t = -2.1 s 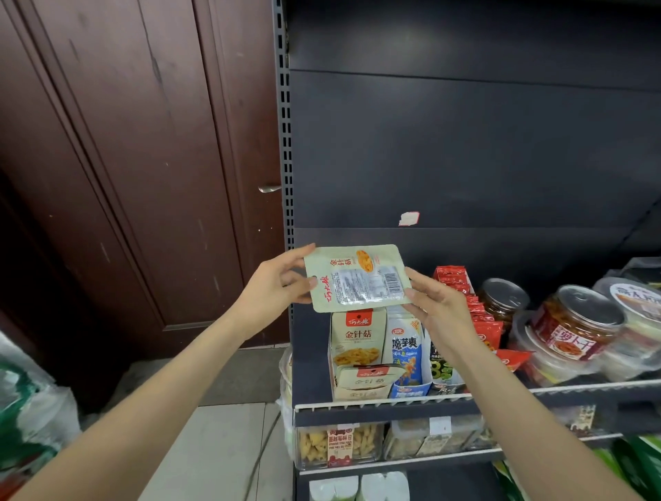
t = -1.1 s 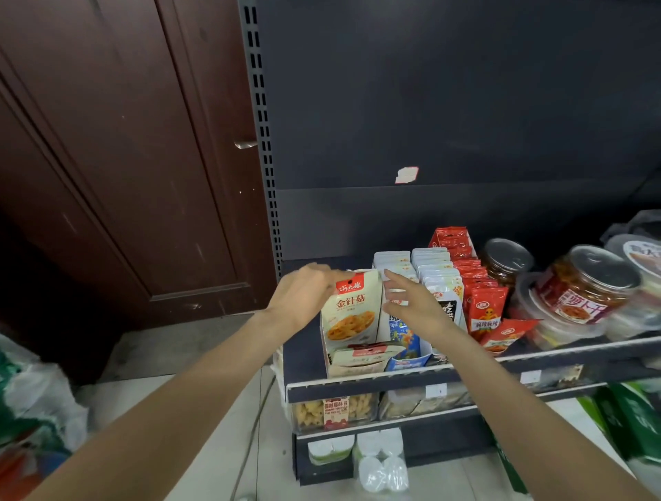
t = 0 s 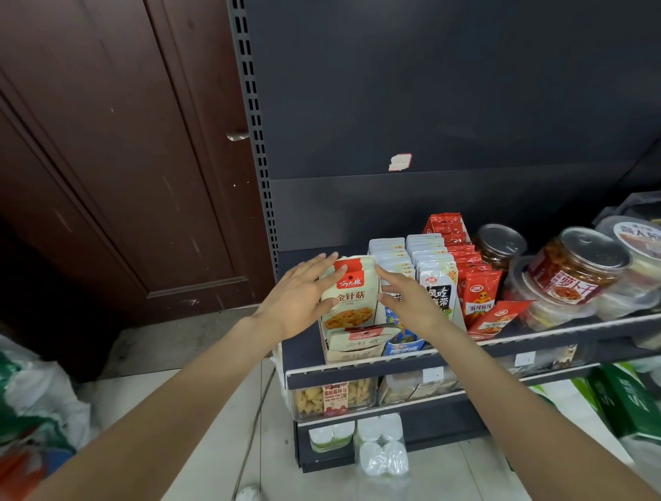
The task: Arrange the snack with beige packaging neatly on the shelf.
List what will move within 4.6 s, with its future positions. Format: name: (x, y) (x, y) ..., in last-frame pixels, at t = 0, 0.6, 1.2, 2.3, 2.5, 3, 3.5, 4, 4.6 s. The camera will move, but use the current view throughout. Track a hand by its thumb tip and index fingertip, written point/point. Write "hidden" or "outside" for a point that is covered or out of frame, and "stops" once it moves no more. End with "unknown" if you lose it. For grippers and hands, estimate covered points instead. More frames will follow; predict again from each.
beige enoki snack packet: (349, 296) (348, 316) (348, 316) (348, 316) (348, 316) (348, 316) (348, 316) hidden hidden
beige enoki snack packet: hidden (359, 326) (323, 279) (358, 253) (365, 261) (363, 280) (345, 280) (343, 283) (348, 270)
left hand: (337, 297)/(348, 260) (351, 320)/(350, 317) (309, 243)/(316, 243) (308, 256)/(306, 193) (309, 264)/(303, 189) (291, 250)/(304, 234) (315, 257)/(321, 258) (328, 291)/(342, 271) (358, 330)/(366, 314)
right hand: (379, 293)/(375, 262) (379, 290)/(373, 262) (383, 291)/(374, 263) (404, 269)/(412, 204) (406, 267)/(417, 200) (412, 269)/(395, 249) (396, 278)/(387, 266) (370, 273)/(373, 253) (370, 272)/(371, 266)

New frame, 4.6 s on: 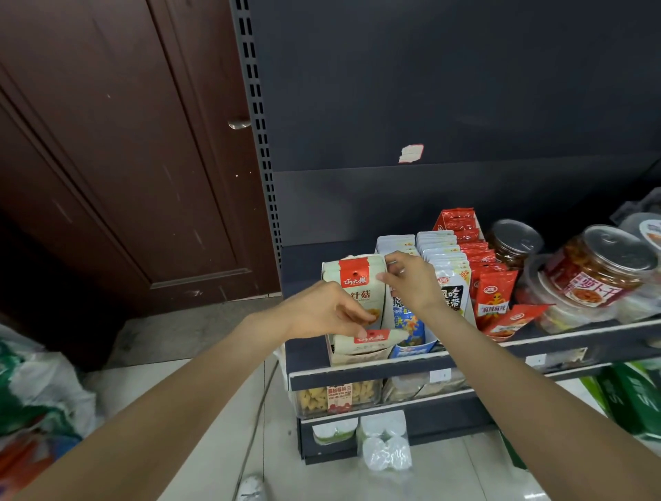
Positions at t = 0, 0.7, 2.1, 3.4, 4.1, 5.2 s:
beige enoki snack packet: hidden (355, 304) (350, 249) (350, 292) (355, 301) (344, 317)
left hand: (366, 335)/(375, 317) (355, 288)/(352, 289) (290, 233)/(301, 212) (323, 262)/(322, 264) (339, 273)/(355, 255) (360, 294)/(354, 296)
right hand: (378, 272)/(379, 265) (384, 273)/(380, 263) (388, 270)/(400, 237) (390, 285)/(384, 276) (379, 270)/(379, 255) (382, 277)/(381, 265)

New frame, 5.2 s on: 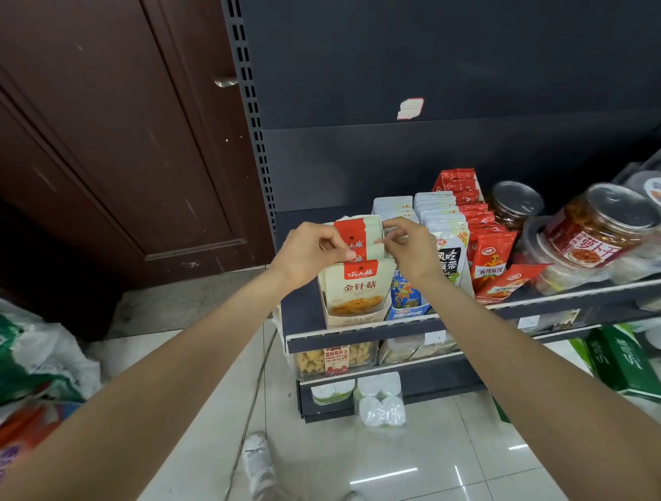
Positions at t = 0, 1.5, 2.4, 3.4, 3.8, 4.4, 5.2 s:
beige enoki snack packet: (353, 257) (338, 216) (324, 235) (361, 263) (360, 272) stops
beige enoki snack packet: hidden hidden hidden hidden hidden (413, 273) (470, 206)
left hand: (355, 255)/(349, 257) (289, 225)/(294, 172) (297, 209)/(302, 209) (361, 260)/(363, 249) (367, 282)/(367, 277) (340, 231)/(344, 228) (318, 201)/(316, 179)
right hand: (378, 239)/(377, 228) (380, 242)/(402, 190) (383, 257)/(375, 252) (375, 239)/(379, 231) (379, 248)/(379, 232) (376, 240)/(380, 233) (404, 218)/(410, 171)

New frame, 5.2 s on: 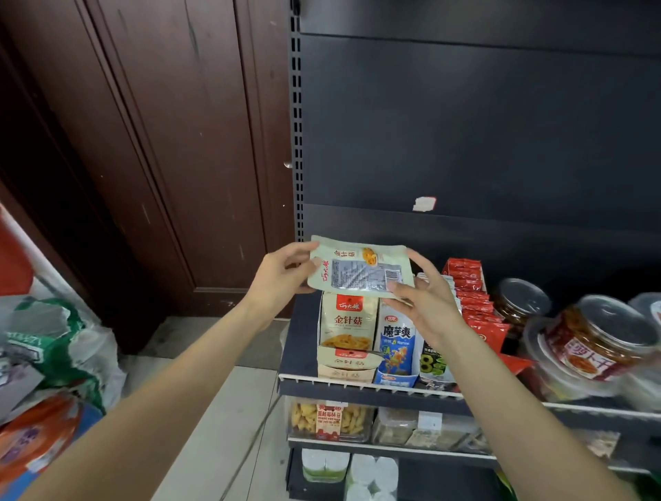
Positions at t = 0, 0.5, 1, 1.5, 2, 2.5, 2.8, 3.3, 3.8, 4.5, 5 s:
beige enoki snack packet: (360, 268) (359, 288) (333, 291) (338, 308) (350, 305) (339, 327) stops
beige enoki snack packet: hidden hidden hidden hidden hidden hidden hidden (344, 327) (342, 333) (341, 308) (333, 305)
left hand: (318, 260)/(321, 244) (318, 293)/(317, 244) (307, 276)/(310, 275) (330, 290)/(341, 281) (340, 294)/(347, 279) (350, 320)/(352, 301) (340, 340)/(348, 336) (340, 328)/(338, 321) (338, 310)/(337, 311) (310, 283)/(316, 275) (297, 315)/(300, 258)
right hand: (386, 286)/(399, 251) (383, 298)/(401, 251) (387, 302)/(384, 292) (376, 309)/(376, 285) (369, 295)/(377, 294) (378, 314)/(381, 299) (379, 363)/(376, 336) (364, 353)/(374, 334) (375, 346)/(383, 329) (372, 307)/(381, 289) (367, 322)/(383, 269)

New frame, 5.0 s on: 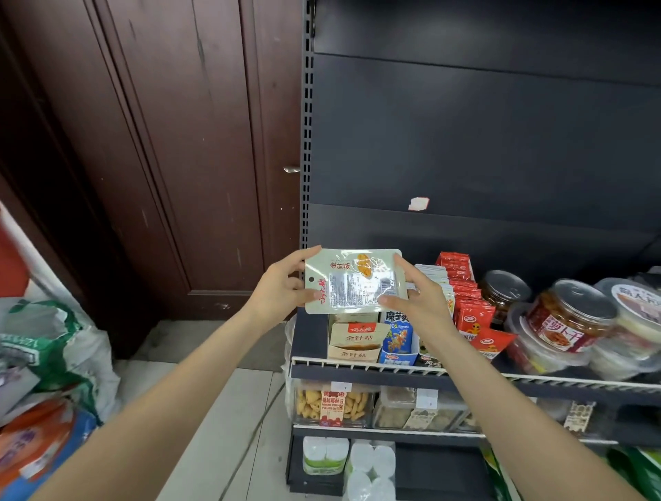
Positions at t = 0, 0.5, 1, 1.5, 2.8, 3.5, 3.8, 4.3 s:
beige enoki snack packet: (354, 281) (356, 278) (357, 282) (358, 289) (350, 307) stops
beige enoki snack packet: hidden hidden hidden hidden (358, 320) (345, 265) (353, 271) (351, 274)
left hand: (319, 294)/(319, 245) (312, 264)/(322, 256) (348, 270)/(352, 268) (342, 292)/(364, 269) (350, 317)/(348, 317) (316, 248)/(321, 250) (303, 251)/(314, 246) (305, 275)/(312, 248)
right hand: (378, 300)/(390, 255) (385, 287)/(382, 283) (387, 293)/(385, 272) (379, 286)/(379, 275) (380, 327)/(379, 329) (389, 277)/(380, 285) (386, 283)/(383, 276) (393, 288)/(396, 261)

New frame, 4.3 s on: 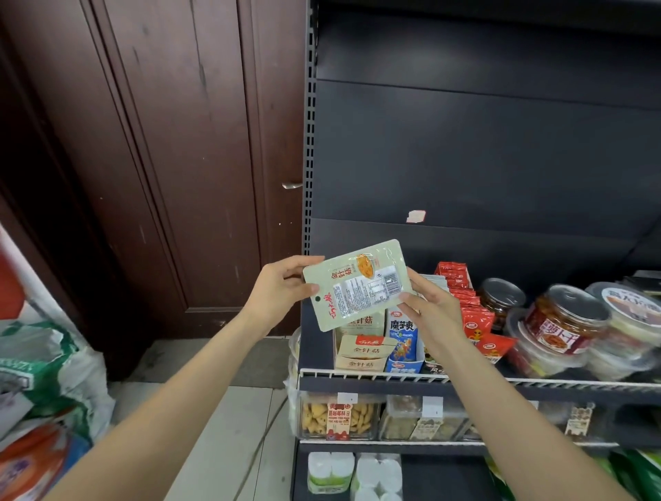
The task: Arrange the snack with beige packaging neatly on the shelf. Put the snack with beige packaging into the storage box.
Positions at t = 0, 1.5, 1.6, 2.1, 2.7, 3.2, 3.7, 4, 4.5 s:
beige enoki snack packet: (357, 285) (360, 324) (360, 324) (360, 328) (360, 328) (360, 328) (360, 328) hidden hidden
beige enoki snack packet: (367, 347) (367, 347) (367, 347) (364, 342) (355, 289) (473, 304) outside outside outside
left hand: (317, 287)/(323, 260) (351, 299)/(359, 282) (356, 300)/(358, 284) (355, 328)/(359, 322) (335, 270)/(341, 272) (433, 280)/(444, 278) outside outside outside
right hand: (400, 296)/(401, 271) (391, 316)/(380, 295) (392, 321)/(381, 297) (393, 330)/(383, 306) (396, 310)/(389, 299) (525, 338)/(523, 339) outside outside outside

